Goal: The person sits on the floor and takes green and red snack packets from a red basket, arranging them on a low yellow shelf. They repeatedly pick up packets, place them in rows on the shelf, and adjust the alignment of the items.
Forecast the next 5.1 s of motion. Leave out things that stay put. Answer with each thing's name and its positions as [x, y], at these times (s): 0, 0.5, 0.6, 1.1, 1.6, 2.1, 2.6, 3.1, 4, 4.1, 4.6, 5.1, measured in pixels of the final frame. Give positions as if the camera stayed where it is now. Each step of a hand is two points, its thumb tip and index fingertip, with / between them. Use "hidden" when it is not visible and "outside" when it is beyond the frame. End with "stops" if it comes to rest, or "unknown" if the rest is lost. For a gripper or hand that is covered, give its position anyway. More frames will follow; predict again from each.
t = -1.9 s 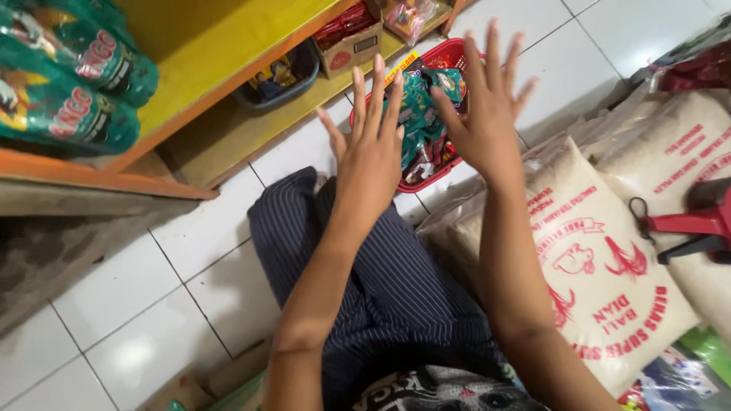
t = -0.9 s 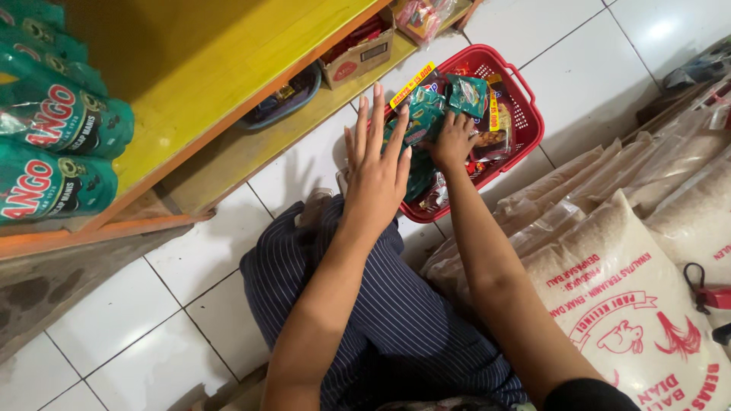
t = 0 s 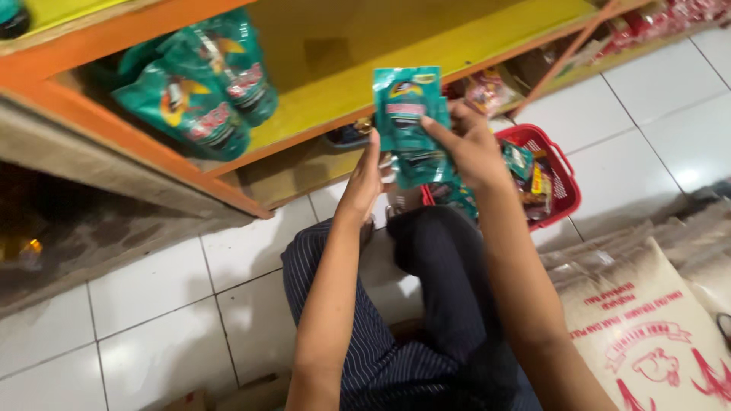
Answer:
small green Bango sauce pouch: [407, 110] [334, 143] [346, 149] [367, 142] [357, 160] [362, 123] [333, 99] [326, 82] [304, 69] stops
small green Bango sauce pouch: hidden hidden hidden [325, 161] [293, 165] [259, 170] [267, 164] [274, 160] [297, 161] [309, 162] [317, 156] [325, 147]
small green Bango sauce pouch: hidden hidden hidden hidden hidden hidden hidden hidden [293, 117] [305, 118] [313, 110] [321, 103]
left hand: [372, 135]/[388, 140] [318, 161]/[326, 143] [334, 163]/[340, 151] [315, 147]/[325, 157] [346, 157]/[342, 155] [243, 151]/[250, 153] [245, 149]/[257, 148] [253, 145]/[263, 143] [275, 143]/[289, 142] [285, 145]/[299, 142] [296, 137]/[309, 138] [299, 130]/[321, 132]
right hand: [422, 120]/[424, 116] [350, 127]/[346, 128] [364, 120]/[359, 127] [385, 111]/[374, 119] [357, 136]/[365, 137] [364, 113]/[372, 106] [340, 84]/[339, 88] [330, 97]/[338, 76] [337, 69]/[353, 48] [345, 82]/[343, 81] [337, 111]/[344, 132] [341, 108]/[344, 118]

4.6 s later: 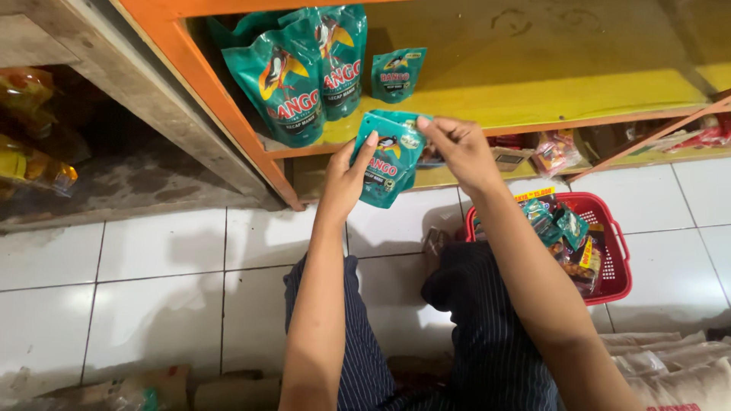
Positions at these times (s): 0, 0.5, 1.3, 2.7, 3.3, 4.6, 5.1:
small green Bango sauce pouch: [387, 161] [399, 154] [408, 155] [611, 278] hidden [401, 86] [396, 74]
small green Bango sauce pouch: [396, 113] [409, 106] [390, 113] hidden [439, 161] [349, 141] [356, 136]
left hand: [373, 137]/[382, 141] [379, 131]/[396, 138] [395, 130]/[394, 135] [598, 252]/[588, 255] [402, 148]/[405, 148] [322, 129]/[341, 129] [328, 127]/[348, 125]
right hand: [422, 122]/[421, 144] [429, 120]/[427, 131] [414, 126]/[433, 143] [642, 269]/[643, 276] [492, 167]/[514, 141] [398, 103]/[418, 94] [395, 92]/[415, 80]

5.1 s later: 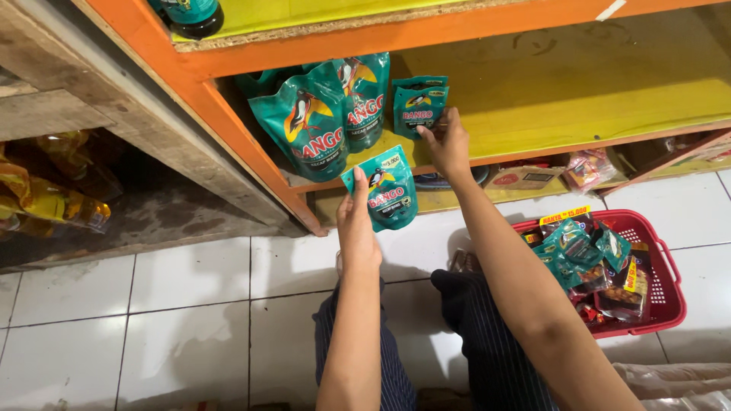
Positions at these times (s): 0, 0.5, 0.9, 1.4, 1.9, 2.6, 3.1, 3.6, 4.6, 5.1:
small green Bango sauce pouch: [385, 191] [394, 187] [432, 196] [436, 187] [428, 189] [421, 130] [413, 123] [409, 117] stops
left hand: [355, 175]/[374, 169] [369, 171]/[389, 175] [415, 176]/[416, 181] [415, 173]/[416, 172] [420, 177]/[417, 175] [397, 173]/[406, 162] [403, 169]/[413, 159] [490, 182]/[499, 170] [557, 230]/[559, 230] [564, 233]/[568, 234]
right hand: [419, 129]/[438, 116] [438, 139]/[438, 122] [439, 181]/[436, 178] [457, 163]/[450, 166] [447, 179]/[448, 187] [423, 139]/[445, 130] [411, 144]/[435, 132] [520, 160]/[531, 146] [513, 281]/[536, 273] [518, 283]/[529, 269]

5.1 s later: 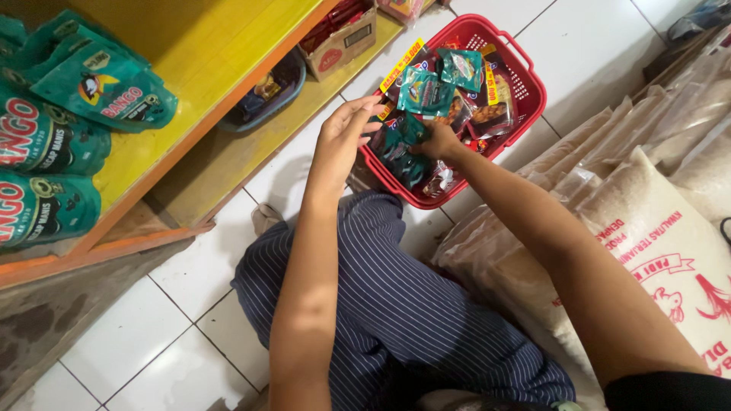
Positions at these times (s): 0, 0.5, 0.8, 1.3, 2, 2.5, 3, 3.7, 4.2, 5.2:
small green Bango sauce pouch: hidden hidden [437, 110] [711, 239] outside outside [676, 204] [279, 165] [300, 175] outside
bunch of small green Bango sauce pouches: [405, 148] [424, 101] [461, 127] [704, 259] outside outside [589, 214] [219, 170] [247, 169] outside
left hand: [366, 107]/[379, 99] [366, 114]/[358, 104] [420, 120]/[436, 101] outside/[701, 221] outside outside [609, 211]/[610, 181] [209, 166]/[210, 150] [257, 165]/[251, 155] outside
right hand: [411, 152]/[416, 129] [442, 97]/[444, 70] [473, 134]/[487, 88] [728, 275]/outside outside outside [711, 205]/[693, 187] [274, 127]/[305, 136] [286, 138]/[297, 134] outside

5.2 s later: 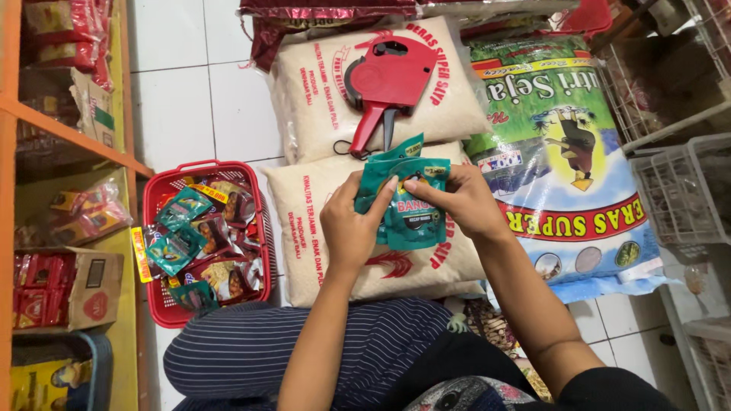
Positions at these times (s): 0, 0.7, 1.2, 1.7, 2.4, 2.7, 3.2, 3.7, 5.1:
small green Bango sauce pouch: [413, 205] [406, 200] [351, 204] [121, 316] outside outside outside outside hidden
small green Bango sauce pouch: hidden hidden [280, 234] outside outside outside outside outside [388, 182]
bunch of small green Bango sauce pouches: [382, 183] [370, 183] [275, 218] [48, 403] outside outside outside outside [326, 219]
left hand: [393, 184]/[378, 177] [384, 181]/[370, 173] [269, 211]/[266, 201] outside outside outside outside outside [314, 198]/[321, 198]
right hand: [412, 188]/[407, 182] [420, 174]/[411, 179] [383, 165]/[373, 183] [171, 254]/[179, 274] outside outside outside outside [405, 167]/[399, 163]

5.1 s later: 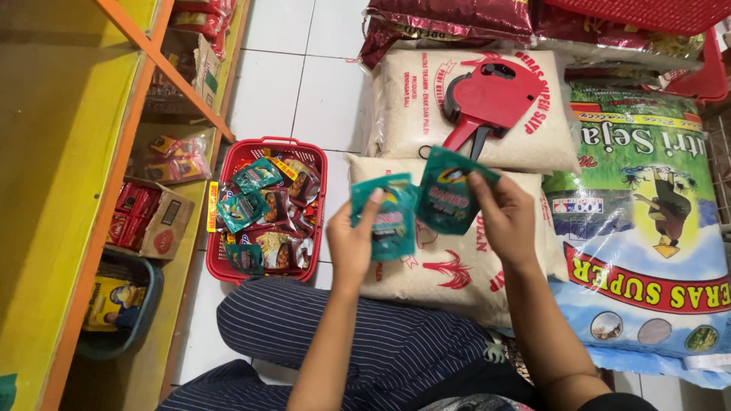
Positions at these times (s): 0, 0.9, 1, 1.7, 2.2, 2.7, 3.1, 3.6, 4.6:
small green Bango sauce pouch: [452, 192] [443, 206] [442, 208] [239, 296] outside outside outside outside outside
bunch of small green Bango sauce pouches: [385, 217] [407, 204] [406, 205] [210, 292] outside outside outside outside outside
left hand: [378, 194]/[383, 195] [426, 184]/[423, 183] [425, 185]/[421, 184] [211, 271]/[220, 263] outside outside outside outside outside
right hand: [474, 180]/[467, 175] [448, 180]/[442, 179] [447, 180]/[442, 179] [275, 237]/[275, 248] [55, 341]/[82, 343] outside [6, 400]/[5, 363] outside outside

